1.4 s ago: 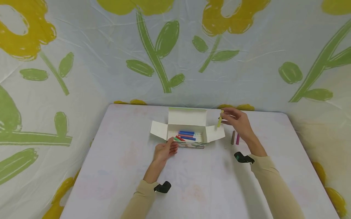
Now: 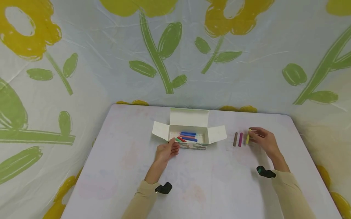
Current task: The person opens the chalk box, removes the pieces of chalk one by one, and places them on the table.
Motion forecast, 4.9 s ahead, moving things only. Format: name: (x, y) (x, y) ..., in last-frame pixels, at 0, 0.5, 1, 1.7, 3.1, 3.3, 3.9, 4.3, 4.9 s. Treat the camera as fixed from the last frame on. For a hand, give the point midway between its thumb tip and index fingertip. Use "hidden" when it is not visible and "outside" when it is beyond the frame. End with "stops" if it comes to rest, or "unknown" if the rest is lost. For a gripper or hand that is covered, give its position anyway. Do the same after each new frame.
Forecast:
right hand: (256, 130) (252, 134) (254, 131) (247, 123) (201, 125) (195, 128) (183, 136) (182, 137) (186, 139)

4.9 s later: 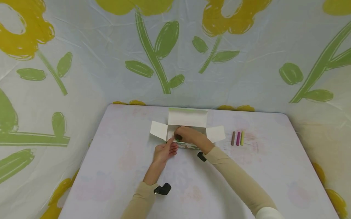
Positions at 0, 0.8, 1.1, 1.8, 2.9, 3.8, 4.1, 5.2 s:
green chalk stick: hidden (187, 138) (197, 133) (216, 123) (244, 133) (244, 141) stops
right hand: (185, 140) (191, 137) (199, 130) (223, 117) (253, 127) (253, 133) (254, 129) (223, 117)

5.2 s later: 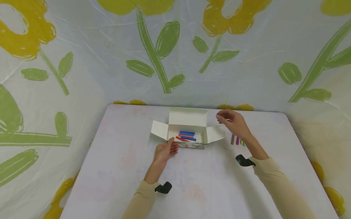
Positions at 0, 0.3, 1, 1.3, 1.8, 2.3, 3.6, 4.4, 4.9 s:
red chalk stick: (182, 139) (182, 139) (182, 139) (182, 139) (177, 137) (178, 136) (207, 123) (233, 123) (231, 132)
right hand: (223, 117) (211, 120) (190, 132) (185, 136) (182, 139) (182, 139) (213, 119) (241, 117) (239, 126)

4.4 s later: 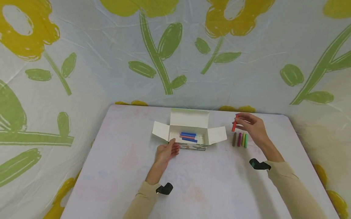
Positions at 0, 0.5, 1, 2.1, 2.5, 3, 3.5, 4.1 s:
red chalk stick: (235, 124) (233, 132) (228, 138) stops
right hand: (243, 118) (241, 127) (235, 133) (235, 120) (223, 119) (204, 127) (195, 137) (195, 139)

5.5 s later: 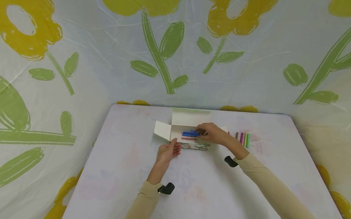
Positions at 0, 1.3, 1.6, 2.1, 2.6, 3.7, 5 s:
blue chalk stick: (191, 134) (239, 135) (235, 146) (233, 154) (229, 153) stops
right hand: (203, 135) (245, 137) (242, 145) (240, 154) (241, 146) (218, 123) (192, 138)

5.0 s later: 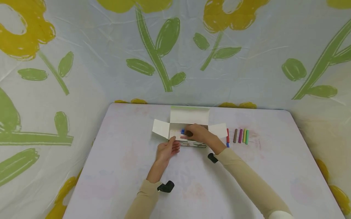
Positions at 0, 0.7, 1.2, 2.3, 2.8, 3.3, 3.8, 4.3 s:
pink chalk stick: (185, 137) (193, 133) (207, 126) (239, 134) (236, 150) stops
right hand: (190, 137) (198, 133) (214, 125) (246, 134) (243, 146) (241, 151) (242, 136) (234, 121)

